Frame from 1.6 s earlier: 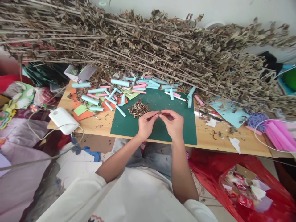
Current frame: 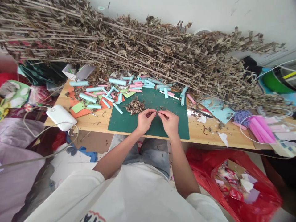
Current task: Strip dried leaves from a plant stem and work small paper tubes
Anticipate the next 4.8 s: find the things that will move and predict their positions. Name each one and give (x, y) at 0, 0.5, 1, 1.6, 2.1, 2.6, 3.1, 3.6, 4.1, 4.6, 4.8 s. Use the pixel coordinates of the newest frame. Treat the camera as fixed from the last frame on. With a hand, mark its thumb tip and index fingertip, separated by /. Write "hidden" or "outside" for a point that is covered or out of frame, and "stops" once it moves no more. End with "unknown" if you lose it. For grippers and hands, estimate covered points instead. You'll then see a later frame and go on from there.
right hand: (159, 113)/(157, 112) (161, 113)/(157, 114) (165, 110)/(162, 109) (159, 114)/(156, 112) (159, 114)/(157, 114) (165, 110)/(163, 109) (160, 113)/(157, 112) (167, 111)/(163, 110) (159, 114)/(158, 112) (162, 114)/(159, 114) (161, 115)/(158, 116)

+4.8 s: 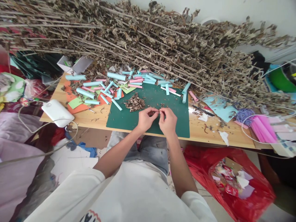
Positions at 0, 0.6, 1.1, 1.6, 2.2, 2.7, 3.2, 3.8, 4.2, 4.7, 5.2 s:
left hand: (159, 113)/(159, 112) (159, 112)/(160, 111) (159, 112)/(160, 109) (159, 113)/(160, 112) (160, 112)/(159, 111) (160, 112)/(161, 112) (159, 111)/(159, 110) (158, 111)/(158, 107) (158, 111)/(159, 107) (160, 106)/(168, 101) (158, 91)/(163, 84)
right hand: (162, 112)/(159, 113) (168, 108)/(164, 105) (161, 112)/(159, 109) (162, 111)/(161, 112) (163, 112)/(160, 107) (162, 112)/(159, 112) (166, 108)/(163, 104) (161, 113)/(158, 109) (163, 110)/(160, 110) (170, 108)/(166, 105) (169, 108)/(165, 104)

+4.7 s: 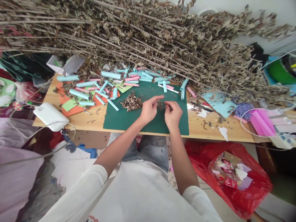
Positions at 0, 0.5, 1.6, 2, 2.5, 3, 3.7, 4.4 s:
curled dried leaf sprig: hidden hidden (139, 100) (147, 96) (155, 106) (155, 109) (155, 108) (156, 107)
left hand: (158, 104)/(165, 99) (155, 90)/(159, 82) (132, 115)/(137, 109) (133, 115)/(137, 109) (153, 109)/(154, 104) (154, 111)/(153, 108) (154, 111)/(155, 107) (156, 108)/(156, 106)
right hand: (168, 106)/(163, 103) (166, 106)/(163, 102) (142, 99)/(137, 96) (149, 97)/(147, 95) (155, 109)/(155, 106) (157, 111)/(154, 108) (158, 110)/(155, 107) (159, 108)/(156, 107)

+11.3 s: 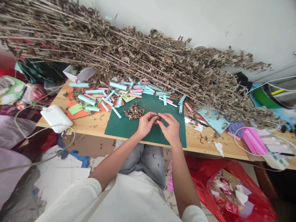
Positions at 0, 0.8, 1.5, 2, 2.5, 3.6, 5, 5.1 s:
right hand: (160, 120)/(158, 114) (161, 119)/(158, 119) (166, 116)/(165, 115) (163, 118)/(160, 114) (161, 119)/(157, 119) (162, 119)/(160, 117) (158, 120)/(156, 114) (158, 120)/(156, 114)

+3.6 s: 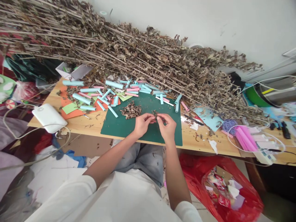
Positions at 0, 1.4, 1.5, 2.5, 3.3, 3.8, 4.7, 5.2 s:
dark dried leaf sprig: hidden hidden hidden (124, 112) (121, 109) (146, 115) (154, 118) (155, 119)
left hand: (155, 117)/(154, 118) (153, 116)/(152, 114) (153, 116)/(152, 114) (124, 115)/(124, 110) (118, 107)/(122, 106) (143, 117)/(147, 115) (155, 118)/(154, 118) (157, 120)/(154, 118)
right hand: (158, 118)/(156, 115) (154, 119)/(152, 113) (154, 119)/(152, 113) (148, 115)/(145, 112) (143, 118)/(140, 115) (148, 117)/(148, 111) (156, 120)/(154, 119) (155, 119)/(154, 119)

